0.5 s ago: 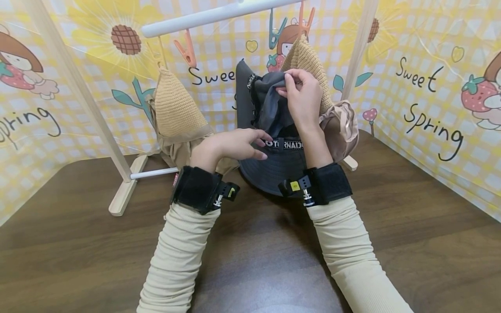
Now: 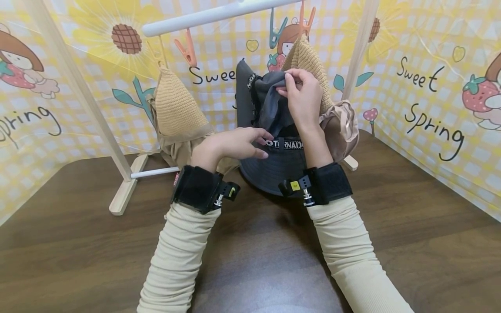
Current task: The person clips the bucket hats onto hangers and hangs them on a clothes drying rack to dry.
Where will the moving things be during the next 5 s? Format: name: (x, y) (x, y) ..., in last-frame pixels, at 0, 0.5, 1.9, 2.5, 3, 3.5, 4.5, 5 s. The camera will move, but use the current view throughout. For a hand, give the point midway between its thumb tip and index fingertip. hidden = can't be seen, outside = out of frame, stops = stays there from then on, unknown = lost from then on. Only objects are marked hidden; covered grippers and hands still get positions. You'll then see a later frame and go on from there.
left hand: (262, 147) (263, 145) (262, 127) (260, 120) (259, 115) (264, 107) (266, 86) (271, 74)

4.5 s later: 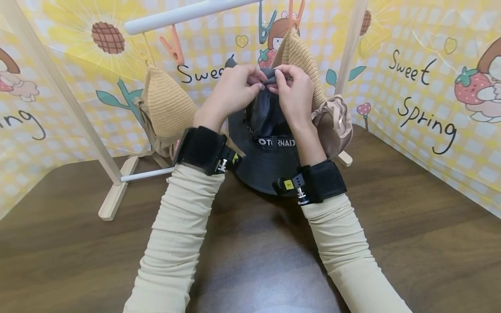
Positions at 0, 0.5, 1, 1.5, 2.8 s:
teal hanger clip: (264, 31) (264, 31) (264, 31) (264, 31) (253, 36)
left hand: (256, 84) (261, 71) (260, 54) (256, 38) (251, 32)

